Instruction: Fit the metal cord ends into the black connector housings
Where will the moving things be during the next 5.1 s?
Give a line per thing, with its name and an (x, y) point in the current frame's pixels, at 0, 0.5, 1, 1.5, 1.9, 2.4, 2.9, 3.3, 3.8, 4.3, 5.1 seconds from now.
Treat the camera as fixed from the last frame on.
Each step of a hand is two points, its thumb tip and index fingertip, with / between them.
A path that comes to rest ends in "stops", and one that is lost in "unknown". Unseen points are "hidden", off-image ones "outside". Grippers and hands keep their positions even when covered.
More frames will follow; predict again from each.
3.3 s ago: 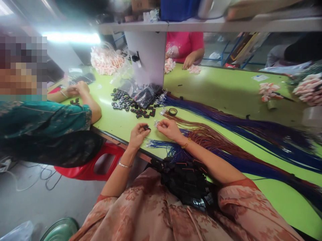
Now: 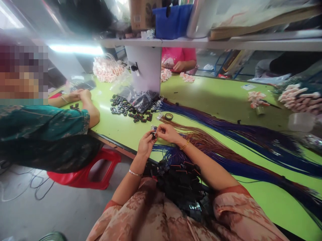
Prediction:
brown cord with metal end: hidden hidden hidden hidden hidden (165, 122) (155, 127) (158, 134) (159, 135) (160, 135) hidden
left hand: (153, 135)/(153, 131) (152, 135)/(152, 132) (155, 135)/(152, 133) (156, 136)/(152, 133) (156, 135)/(154, 133) (157, 136)/(155, 134) (156, 136)/(154, 134) (156, 135)/(154, 133) (159, 136)/(156, 134) (159, 137)/(157, 135) (153, 129)/(157, 126)
right hand: (157, 134)/(158, 135) (157, 136)/(158, 137) (157, 136)/(159, 137) (157, 137)/(158, 139) (169, 127)/(169, 129) (167, 127)/(168, 128) (157, 128)/(158, 130) (161, 134)/(163, 137) stops

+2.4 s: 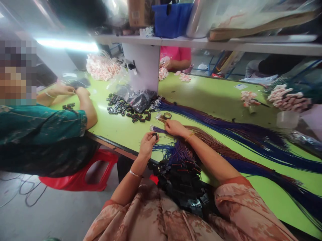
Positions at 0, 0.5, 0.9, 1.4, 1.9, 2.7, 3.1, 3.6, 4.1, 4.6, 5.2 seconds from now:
small black connector housing: hidden hidden hidden hidden hidden hidden (136, 122) (137, 128) (148, 135) (152, 138) (153, 138)
brown cord with metal end: (164, 122) (154, 127) (158, 134) (158, 135) (159, 135) hidden hidden hidden hidden hidden hidden
left hand: (157, 136)/(154, 133) (156, 135)/(154, 133) (155, 135)/(154, 133) (158, 136)/(155, 134) (159, 137)/(157, 134) (153, 129)/(157, 126) (135, 124)/(136, 123) (139, 130)/(137, 125) (149, 135)/(147, 132) (152, 138)/(153, 134) (154, 139)/(153, 134)
right hand: (166, 127)/(166, 127) (157, 128)/(157, 129) (160, 134)/(162, 137) stops

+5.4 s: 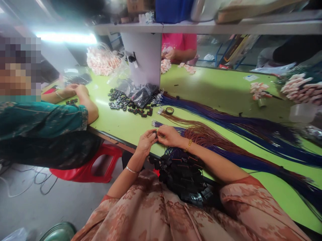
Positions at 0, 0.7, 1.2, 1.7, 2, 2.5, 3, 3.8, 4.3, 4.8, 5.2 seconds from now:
brown cord with metal end: hidden hidden (161, 118) (160, 130) (159, 132) (159, 132) (160, 133) hidden hidden hidden hidden
brown cord with metal end: hidden hidden hidden hidden hidden hidden hidden hidden hidden (167, 109) (160, 113)
right hand: (159, 137)/(160, 138) (166, 125)/(166, 126) (163, 121)/(163, 122) (161, 131)/(162, 132) (160, 134)/(162, 134) (160, 135)/(160, 135) (161, 135)/(162, 136) (172, 118)/(171, 119) (173, 113)/(174, 114) (170, 109)/(169, 110) (161, 117)/(163, 119)

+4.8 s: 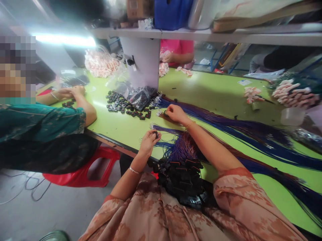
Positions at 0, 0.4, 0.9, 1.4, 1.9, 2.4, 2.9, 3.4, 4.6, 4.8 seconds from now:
small black connector housing: hidden hidden hidden hidden hidden hidden hidden (140, 119) (152, 135) (151, 133)
brown cord with metal end: (165, 112) (159, 116) (159, 131) (159, 132) (160, 133) hidden hidden hidden hidden hidden
left hand: (156, 133)/(155, 132) (156, 134)/(155, 132) (156, 133)/(155, 131) (156, 133)/(155, 131) (159, 135)/(157, 132) (193, 161)/(196, 153) (160, 133)/(163, 130) (142, 123)/(143, 122) (152, 135)/(150, 129) (152, 134)/(151, 129)
right hand: (168, 112)/(167, 113) (160, 120)/(161, 121) (161, 132)/(163, 136) (161, 132)/(162, 136) (160, 135)/(162, 138) (161, 133)/(161, 135) unknown

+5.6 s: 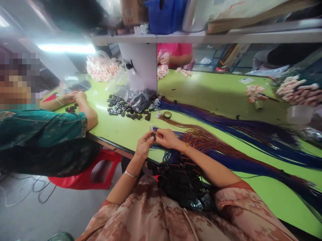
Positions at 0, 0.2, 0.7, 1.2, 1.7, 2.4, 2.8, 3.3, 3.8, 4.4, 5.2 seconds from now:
brown cord with metal end: hidden hidden hidden (162, 122) (156, 131) (156, 135) (158, 135) hidden hidden hidden hidden
brown cord with metal end: hidden hidden hidden hidden hidden hidden hidden hidden (154, 118) (157, 133) (157, 134)
right hand: (156, 138)/(159, 140) (157, 139)/(159, 141) (163, 129)/(163, 129) (163, 125)/(163, 125) (158, 133)/(158, 134) (158, 138)/(158, 138) (159, 138)/(159, 138) (171, 124)/(172, 125) (156, 119)/(156, 120) (159, 135)/(161, 136) (159, 136)/(159, 138)

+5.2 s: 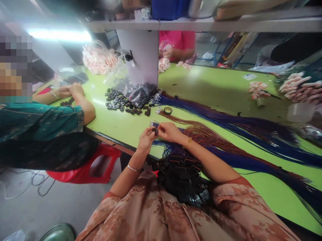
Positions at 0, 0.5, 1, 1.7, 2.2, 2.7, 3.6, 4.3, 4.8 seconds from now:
small black connector housing: hidden hidden hidden (141, 116) (146, 125) (148, 126) (149, 129) (150, 130) (151, 127)
left hand: (157, 132)/(154, 129) (189, 153)/(193, 147) (157, 123)/(160, 119) (144, 119)/(141, 115) (145, 126)/(144, 121) (147, 127)/(148, 122) (150, 129)/(148, 126) stops
right hand: (159, 132)/(159, 133) (158, 132)/(159, 134) (151, 140)/(152, 139) (154, 127)/(153, 127) (154, 124)/(154, 125) (154, 128)/(155, 129) (153, 131)/(154, 133) (163, 123)/(163, 124) (157, 122)/(157, 124)

